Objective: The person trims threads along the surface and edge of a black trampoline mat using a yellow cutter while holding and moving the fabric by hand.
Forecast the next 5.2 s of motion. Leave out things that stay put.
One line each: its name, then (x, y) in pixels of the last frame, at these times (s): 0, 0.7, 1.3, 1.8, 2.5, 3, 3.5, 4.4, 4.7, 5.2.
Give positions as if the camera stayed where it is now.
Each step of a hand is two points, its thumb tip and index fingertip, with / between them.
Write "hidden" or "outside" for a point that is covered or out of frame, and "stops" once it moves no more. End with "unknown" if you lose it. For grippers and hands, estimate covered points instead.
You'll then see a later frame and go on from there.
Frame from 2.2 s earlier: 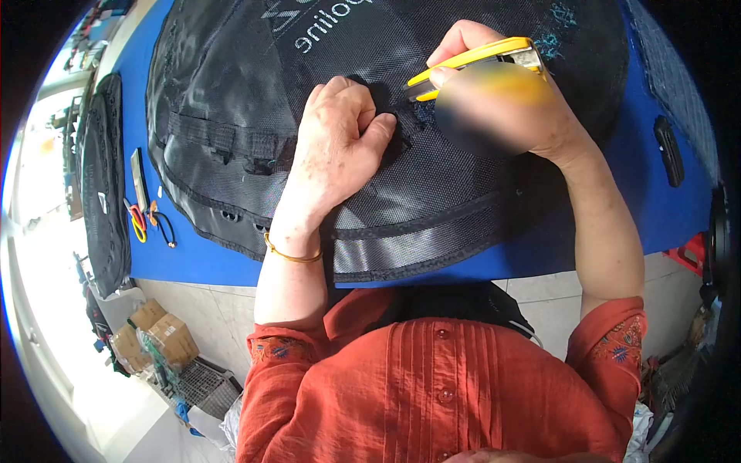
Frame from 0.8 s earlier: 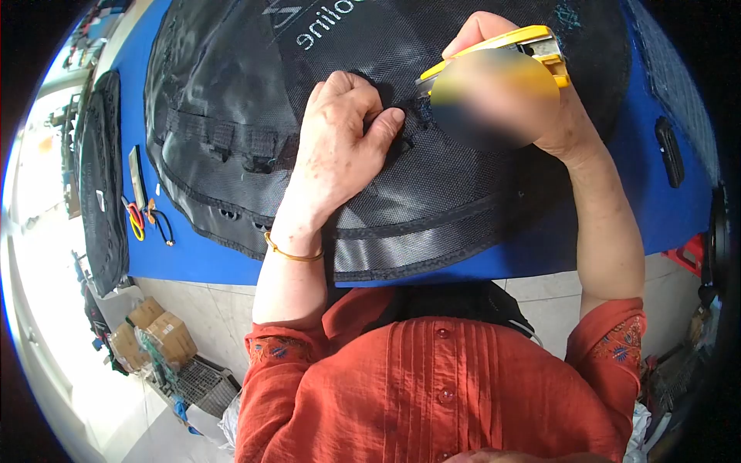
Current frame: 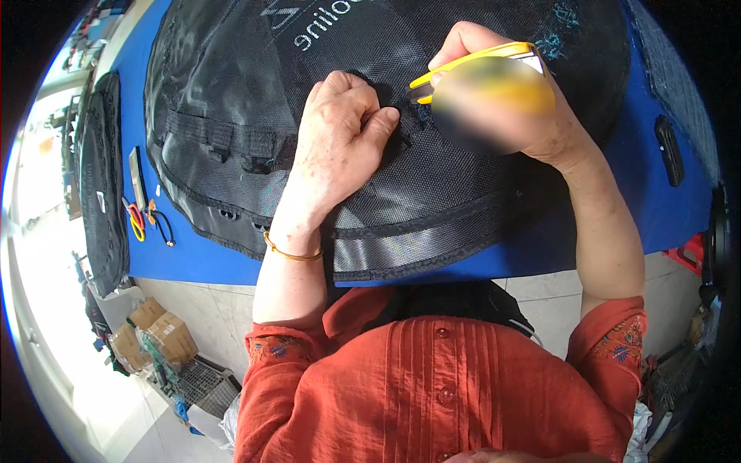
yellow utility knife: (484, 65) (489, 68) (494, 53) (489, 59) (490, 54) (488, 64) stops
right hand: (439, 86)/(444, 78) (446, 86)/(449, 87) (449, 67)/(450, 70) (437, 78)/(442, 77) (447, 67)/(446, 67) (440, 80)/(443, 79) stops

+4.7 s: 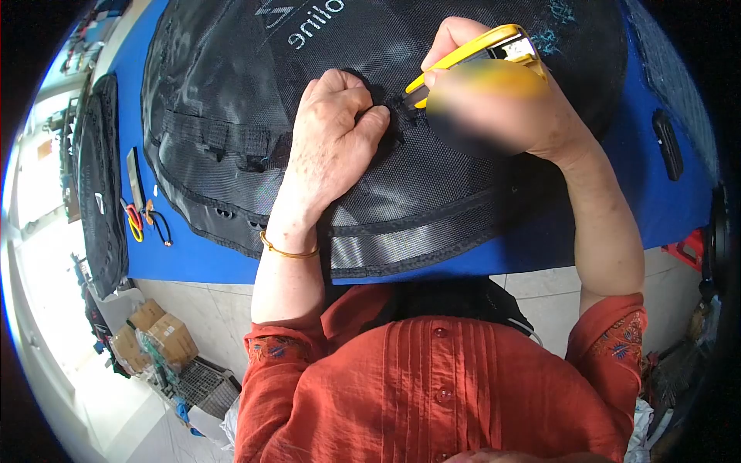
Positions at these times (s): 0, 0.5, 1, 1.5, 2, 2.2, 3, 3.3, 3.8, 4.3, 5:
yellow utility knife: (478, 61) (478, 61) (477, 67) (481, 67) (488, 70) (494, 65) (506, 19) (505, 22) (576, 3) (565, 3) (561, 4)
left hand: (382, 114)/(374, 113) (383, 116)/(374, 115) (382, 115)/(372, 116) (384, 116)/(374, 116) (382, 116)/(372, 115) (382, 116)/(374, 115) (372, 141)/(401, 124) (370, 137)/(391, 128) (365, 130)/(389, 128) (366, 127)/(387, 128) (360, 121)/(380, 125)
right hand: (434, 80)/(434, 76) (432, 75)/(433, 63) (431, 84)/(435, 74) (436, 84)/(439, 81) (445, 92)/(449, 85) (452, 96)/(458, 98) (478, 9)/(478, 19) (472, 10)/(474, 21) outside outside outside

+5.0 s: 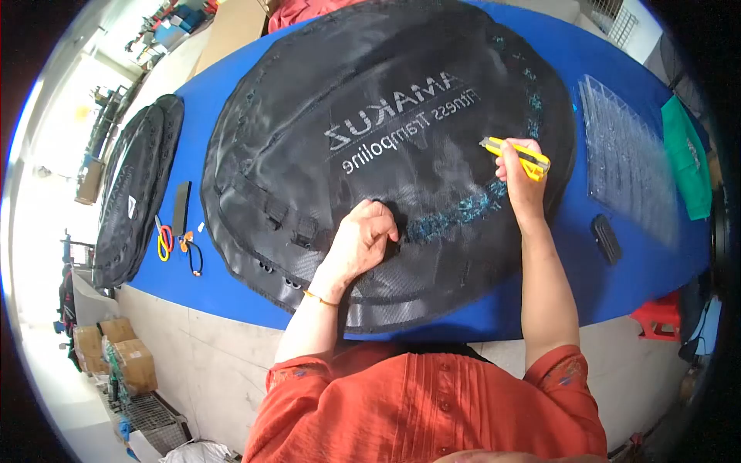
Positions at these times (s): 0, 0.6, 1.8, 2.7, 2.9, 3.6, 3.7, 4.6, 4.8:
left hand: (379, 231)/(390, 236) (404, 224)/(413, 212) (415, 282)/(389, 279) (310, 201)/(289, 184) (296, 168)/(274, 145) (353, 114)/(334, 93) (355, 112)/(336, 93) stops

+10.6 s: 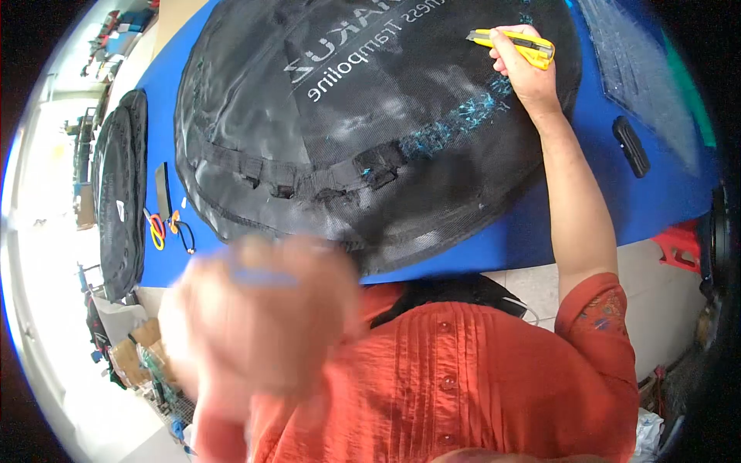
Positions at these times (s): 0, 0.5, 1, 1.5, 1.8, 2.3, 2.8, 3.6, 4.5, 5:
yellow utility knife: (512, 44) (513, 45) (467, 77) (445, 113) (444, 113) (449, 121) (453, 118) (447, 113) (445, 122) (447, 125)
left hand: (362, 323)/(369, 344) (392, 159)/(363, 149) (387, 156)/(369, 159) (385, 156)/(369, 158) (385, 156)/(370, 158) (385, 157)/(370, 158) (389, 156)/(372, 156) stops
right hand: (492, 35)/(491, 34) (497, 33)/(497, 39) (437, 71)/(434, 72) (416, 121)/(413, 117) (416, 124)/(412, 118) (419, 130)/(417, 123) (424, 132)/(423, 128) (414, 124)/(411, 121) (413, 129)/(415, 121) (417, 135)/(418, 128)

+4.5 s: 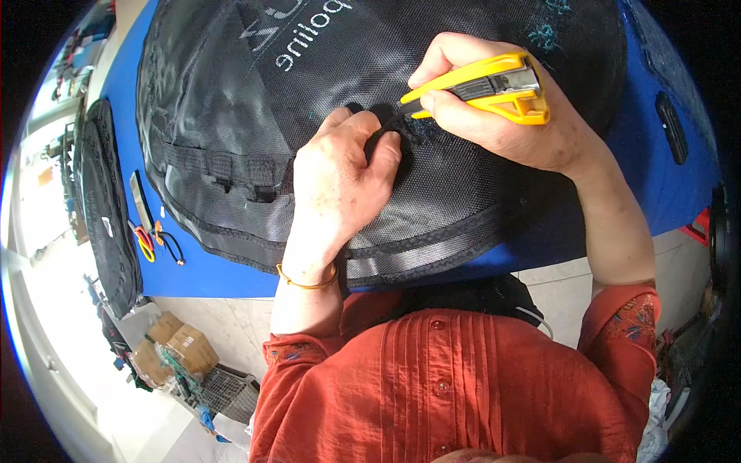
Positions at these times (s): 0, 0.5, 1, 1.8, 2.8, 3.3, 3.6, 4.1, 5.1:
yellow utility knife: (479, 89) (484, 95) (489, 93) (478, 84) (479, 91) (484, 96) (487, 99) (490, 102) (474, 92)
right hand: (432, 100)/(433, 87) (439, 110)/(440, 98) (446, 116)/(453, 105) (431, 97)/(423, 88) (434, 102)/(432, 90) (436, 106)/(440, 93) (441, 112)/(446, 99) (443, 119)/(448, 107) (427, 100)/(429, 87)

